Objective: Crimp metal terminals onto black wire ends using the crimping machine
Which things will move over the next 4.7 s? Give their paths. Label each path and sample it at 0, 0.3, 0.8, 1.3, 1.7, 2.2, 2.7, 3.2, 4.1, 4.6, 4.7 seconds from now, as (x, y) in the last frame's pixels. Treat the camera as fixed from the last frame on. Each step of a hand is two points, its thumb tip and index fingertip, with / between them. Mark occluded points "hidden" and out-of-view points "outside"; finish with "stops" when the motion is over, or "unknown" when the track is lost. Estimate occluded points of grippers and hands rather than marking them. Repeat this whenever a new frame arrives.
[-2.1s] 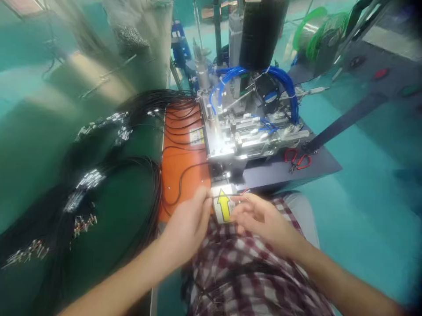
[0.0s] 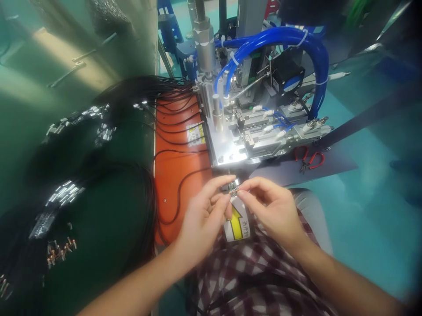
black cable with stripped wire ends: (233, 190) (232, 191) (234, 195) (235, 195) (236, 195) (236, 200) (238, 201) (245, 213) (234, 197) (231, 196) (231, 195)
left hand: (230, 197)/(233, 181) (231, 196)/(228, 191) (235, 197)/(232, 193) (235, 196)/(232, 199) (234, 194)/(231, 206) (234, 197)/(232, 207) (238, 201)/(234, 210) (247, 212)/(241, 218) (233, 195)/(230, 206) (232, 195)/(227, 203) (231, 195)/(226, 202)
right hand: (239, 193)/(240, 195) (239, 194)/(240, 200) (239, 197)/(238, 199) (234, 201)/(239, 213) (243, 196)/(241, 202) (237, 210)/(240, 204) (241, 198)/(247, 208) (240, 199)/(245, 211) (238, 194)/(241, 203) (233, 196)/(237, 205) (235, 193)/(236, 202)

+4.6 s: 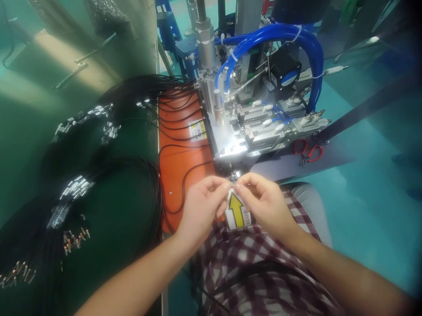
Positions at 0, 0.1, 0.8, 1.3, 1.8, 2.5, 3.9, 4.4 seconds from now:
black cable with stripped wire ends: (233, 185) (232, 184) (235, 184) (236, 187) (237, 187) (236, 187) (236, 178) (237, 173)
left hand: (234, 183)/(229, 191) (232, 183)/(228, 191) (236, 185)/(232, 196) (234, 185)/(232, 194) (235, 185)/(232, 195) (236, 187)/(232, 198) (228, 181)/(233, 184) (226, 186)/(233, 177)
right hand: (235, 185)/(238, 193) (236, 181)/(238, 191) (238, 180)/(244, 193) (239, 187)/(242, 194) (245, 181)/(245, 192) (239, 184)/(244, 195) (244, 169)/(250, 179) (242, 168)/(247, 178)

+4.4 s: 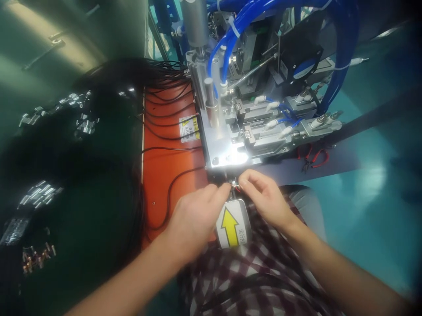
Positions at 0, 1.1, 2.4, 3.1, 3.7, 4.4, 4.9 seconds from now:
left hand: (220, 202)/(229, 190) (210, 194)/(220, 186) stops

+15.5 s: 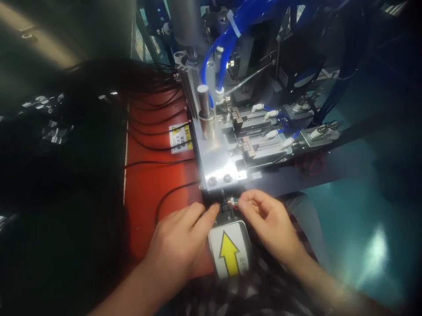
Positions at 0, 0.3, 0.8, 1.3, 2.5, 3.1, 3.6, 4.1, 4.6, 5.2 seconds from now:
right hand: (238, 201)/(240, 209) (240, 199)/(240, 206) (240, 200)/(240, 208) (241, 204)/(241, 210) (236, 207)/(238, 215) (240, 203)/(244, 210) (233, 197)/(235, 202) (237, 196)/(239, 204) (244, 189)/(244, 207) (239, 195)/(242, 209)

